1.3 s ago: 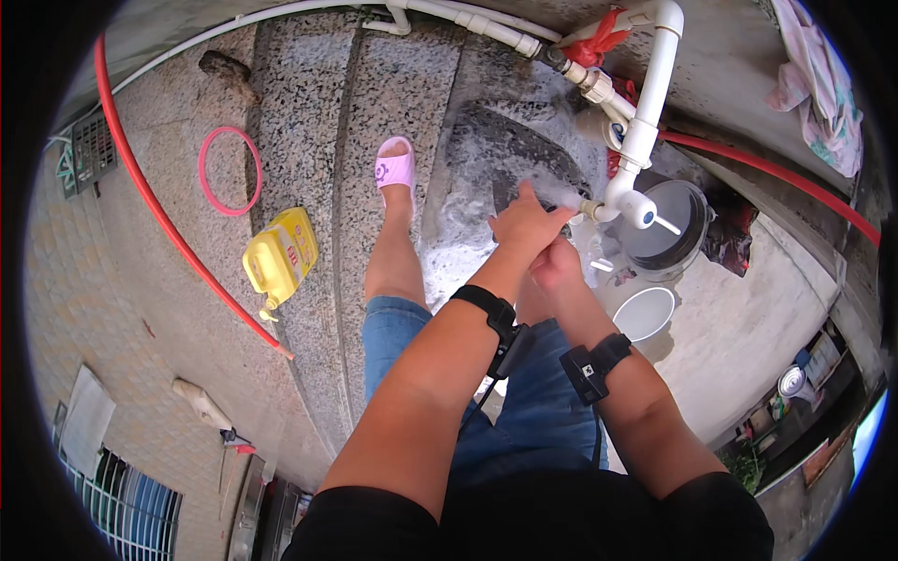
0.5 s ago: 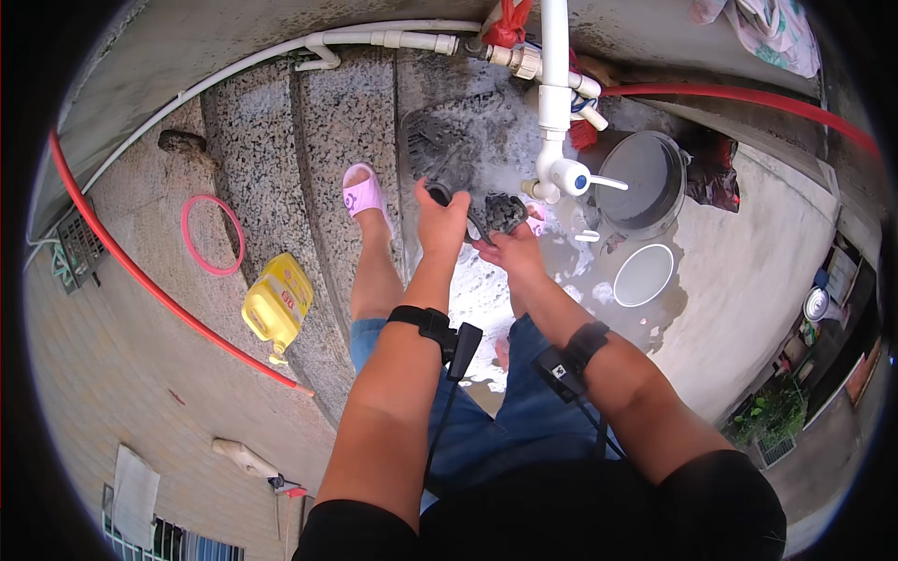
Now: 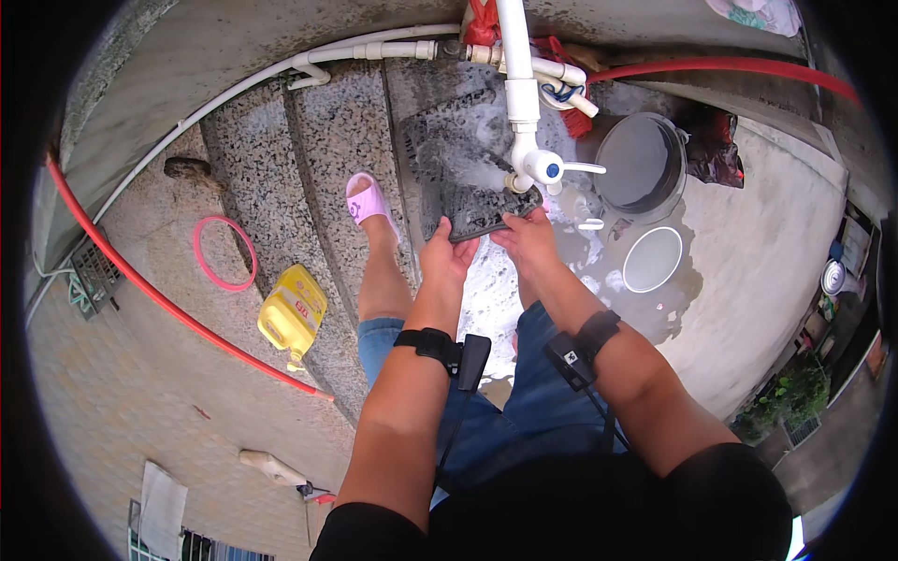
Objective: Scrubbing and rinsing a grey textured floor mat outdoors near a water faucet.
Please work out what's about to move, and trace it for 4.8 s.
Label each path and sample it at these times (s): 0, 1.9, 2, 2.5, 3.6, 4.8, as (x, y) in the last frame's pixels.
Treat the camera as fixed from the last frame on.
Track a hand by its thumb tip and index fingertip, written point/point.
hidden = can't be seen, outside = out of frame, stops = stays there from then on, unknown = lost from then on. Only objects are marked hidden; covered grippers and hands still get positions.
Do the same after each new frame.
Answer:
grey textured floor mat: (463, 182) (478, 186) (478, 190) (506, 216) (518, 193) (494, 236)
left hand: (446, 215)/(455, 218) (499, 218)/(493, 221) (501, 230)/(492, 228) (502, 230)/(487, 228) (497, 193)/(498, 202) (476, 197)/(466, 191)
right hand: (503, 215)/(509, 208) (547, 207)/(563, 201) (536, 230)/(534, 241) (531, 254)/(530, 241) (531, 233)/(518, 231) (501, 275)/(491, 264)

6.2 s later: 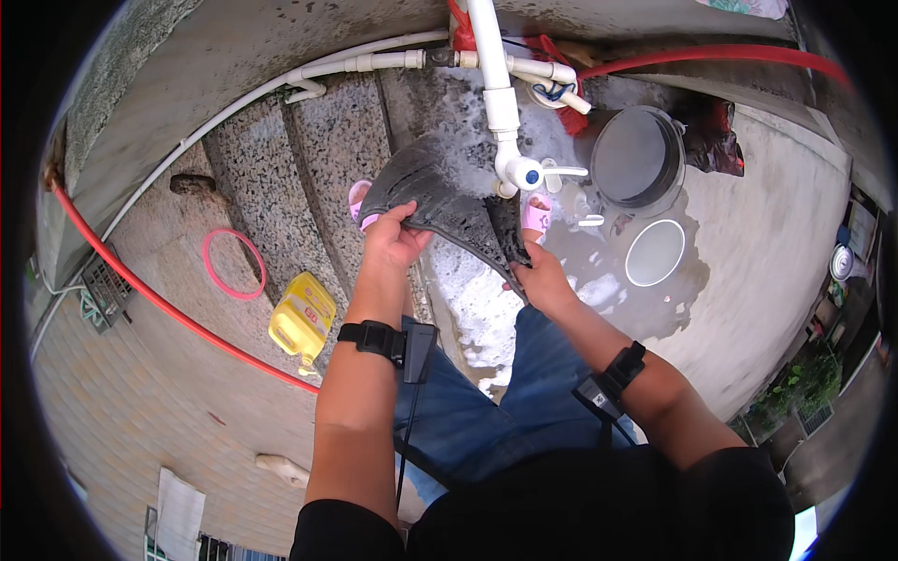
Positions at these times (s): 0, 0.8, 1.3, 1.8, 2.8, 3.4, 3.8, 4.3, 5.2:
grey textured floor mat: (449, 199) (440, 204) (418, 210) (444, 221) (463, 227) (454, 214) (455, 198) (457, 203) (461, 178)
left hand: (413, 203)/(407, 192) (385, 246)/(383, 228) (427, 243)/(409, 223) (483, 254)/(465, 236) (502, 267)/(486, 243) (484, 255)/(466, 235) (462, 238)/(453, 225) (401, 260)/(401, 248) (436, 215)/(435, 203)
right hand: (517, 265)/(513, 257) (523, 230)/(523, 217) (488, 197)/(493, 183) (481, 175)/(472, 166) (481, 172)/(478, 168) (491, 210)/(479, 198) (498, 240)/(500, 266) (548, 202)/(542, 190) (565, 192)/(567, 186)

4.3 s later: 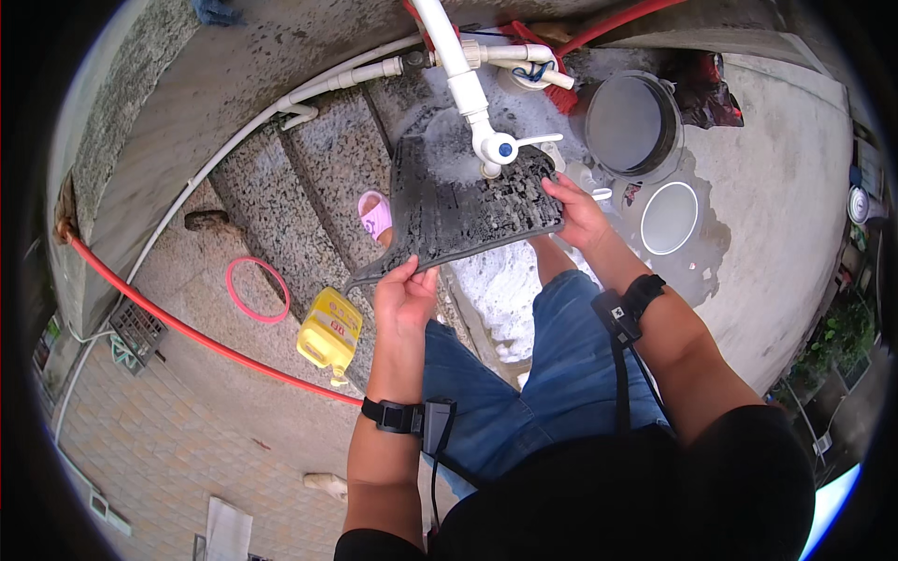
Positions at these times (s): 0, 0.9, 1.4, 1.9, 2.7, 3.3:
grey textured floor mat: (456, 196) (456, 172) (470, 188) (454, 226) (388, 305) (160, 559)
left hand: (410, 259)/(409, 248) (435, 210)/(433, 199) (454, 229)/(450, 219) (410, 285)/(393, 263) (333, 343)/(319, 333) (159, 553)/(149, 539)
right hand: (545, 181)/(538, 170) (561, 169)/(563, 162) (567, 208)/(567, 194) (549, 265)/(542, 240) (498, 291)/(488, 268) unknown

